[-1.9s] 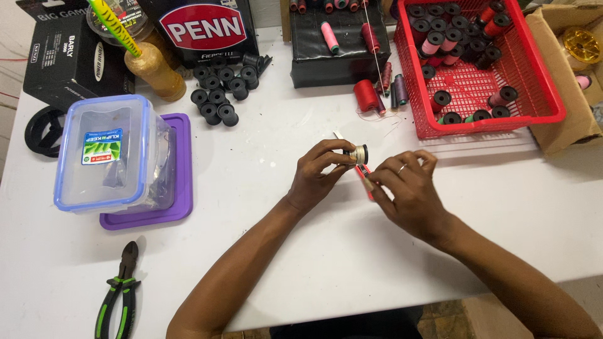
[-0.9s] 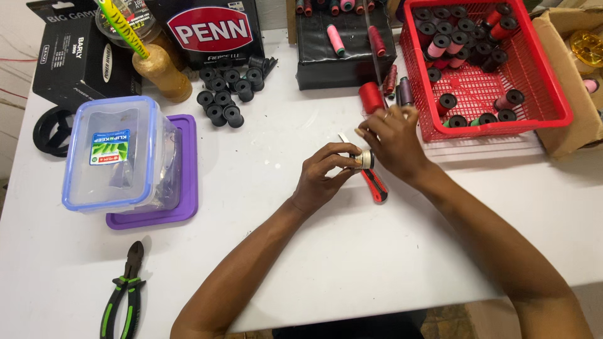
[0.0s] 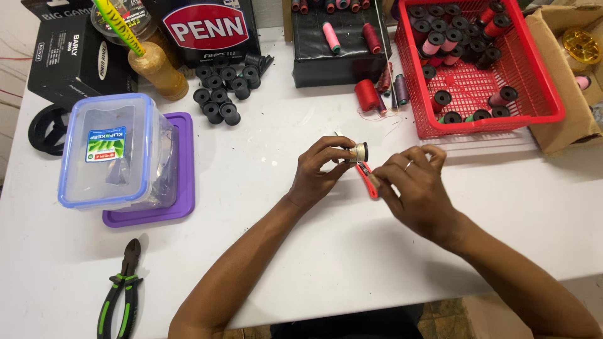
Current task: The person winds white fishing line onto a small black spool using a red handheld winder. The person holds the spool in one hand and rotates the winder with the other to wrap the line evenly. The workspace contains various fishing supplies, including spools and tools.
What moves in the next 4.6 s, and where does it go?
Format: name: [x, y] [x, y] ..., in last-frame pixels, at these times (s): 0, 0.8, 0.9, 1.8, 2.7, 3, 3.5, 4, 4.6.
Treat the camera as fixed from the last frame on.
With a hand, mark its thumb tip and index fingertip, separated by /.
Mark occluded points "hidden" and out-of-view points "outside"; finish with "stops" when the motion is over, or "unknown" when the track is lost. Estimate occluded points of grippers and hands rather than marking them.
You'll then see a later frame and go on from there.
left hand: [353, 162]/[355, 157] [355, 163]/[356, 159] [355, 164]/[356, 160] [353, 159]/[353, 154] [354, 163]/[356, 159] [354, 161]/[355, 157] [354, 158]/[352, 149] stops
right hand: [374, 178]/[374, 176] [362, 98]/[368, 97] [358, 105]/[363, 106] [367, 183]/[368, 181] [358, 113]/[363, 112] [359, 145]/[360, 143] [363, 180]/[363, 178] [374, 143]/[377, 142] [358, 134]/[360, 136]

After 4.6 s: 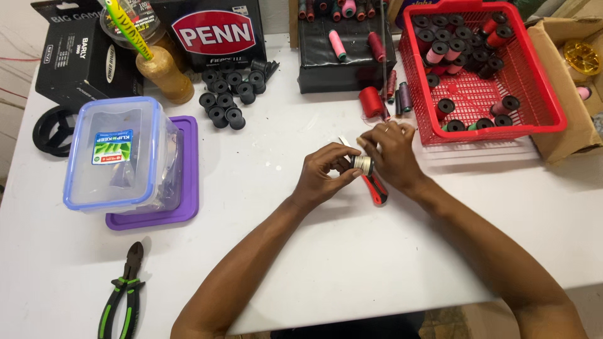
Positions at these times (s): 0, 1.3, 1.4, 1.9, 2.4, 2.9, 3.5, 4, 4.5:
left hand: [359, 170]/[359, 151] [352, 157]/[346, 150] [351, 156]/[346, 150] [354, 158]/[346, 152] [357, 167]/[352, 154] [355, 165]/[351, 148] [357, 168]/[351, 146] stops
right hand: [362, 140]/[363, 142] [370, 168]/[372, 170] [369, 163]/[370, 165] [359, 141]/[362, 142] [357, 140]/[359, 142] [360, 165]/[362, 170] [370, 186]/[372, 186] [369, 132]/[373, 136] [361, 125]/[363, 129]

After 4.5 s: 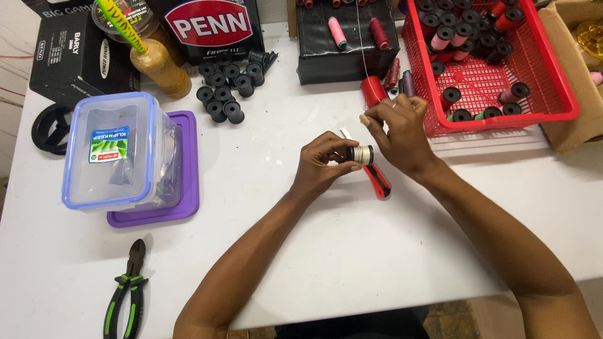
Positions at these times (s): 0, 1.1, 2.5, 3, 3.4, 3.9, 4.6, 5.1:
right hand: [364, 117]/[366, 121] [372, 165]/[375, 165] [362, 176]/[361, 175] [370, 157]/[373, 158] [364, 112]/[368, 113] [359, 141]/[360, 141] [370, 175]/[370, 176] [370, 132]/[374, 133]

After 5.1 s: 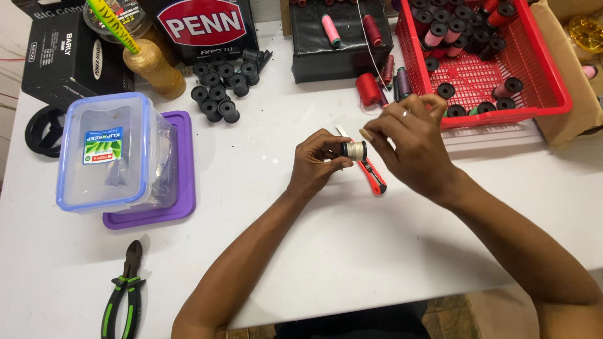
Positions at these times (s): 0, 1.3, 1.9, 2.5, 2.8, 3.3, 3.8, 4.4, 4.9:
right hand: [364, 129]/[368, 129] [354, 173]/[354, 172] [363, 129]/[365, 129] [350, 119]/[352, 120] [353, 154]/[356, 155] [363, 181]/[363, 180] [368, 121]/[371, 123] [348, 107]/[352, 108] [349, 156]/[352, 159]

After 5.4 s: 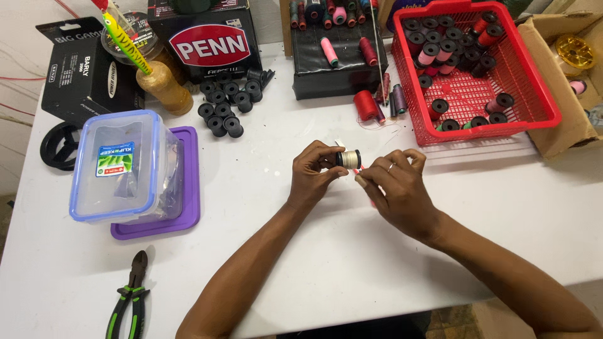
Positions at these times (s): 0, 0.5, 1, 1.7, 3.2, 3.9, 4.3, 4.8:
small black spool with white fishing line: [349, 159] [349, 160] [350, 161] [349, 156] [362, 160] [370, 171] stops
left hand: [349, 168]/[342, 148] [350, 170]/[343, 147] [351, 171]/[344, 147] [350, 165]/[343, 143] [355, 170]/[357, 158] [361, 178]/[366, 171] stops
right hand: [359, 178]/[361, 178] [355, 144]/[359, 146] [350, 131]/[354, 132] [352, 164]/[352, 165] [360, 125]/[364, 127] [369, 133]/[368, 141] [376, 126]/[377, 129] [374, 123]/[375, 126]

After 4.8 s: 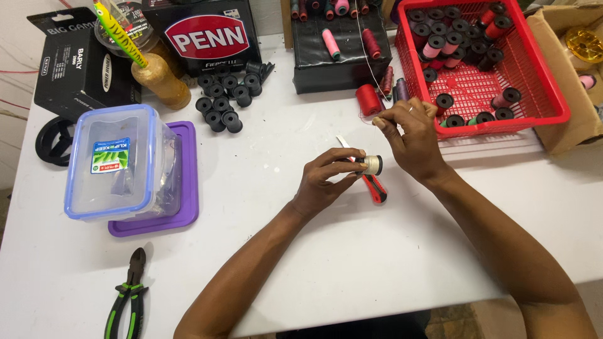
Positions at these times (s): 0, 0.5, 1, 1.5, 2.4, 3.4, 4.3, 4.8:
small black spool with white fishing line: [371, 165] [368, 164] [362, 155] [365, 160] [360, 156] [373, 168] [377, 180] [369, 172]
left hand: [361, 174]/[366, 167] [360, 172]/[364, 163] [355, 166]/[358, 154] [358, 169]/[363, 159] [355, 166]/[356, 154] [365, 176]/[372, 182] [369, 190]/[376, 198] [368, 185]/[363, 163]
right hand: [376, 118]/[377, 121] [363, 152]/[363, 151] [364, 182]/[363, 183] [372, 147]/[377, 147] [361, 166]/[360, 167] [372, 183]/[373, 183] [382, 186]/[376, 186] [378, 171]/[369, 167]

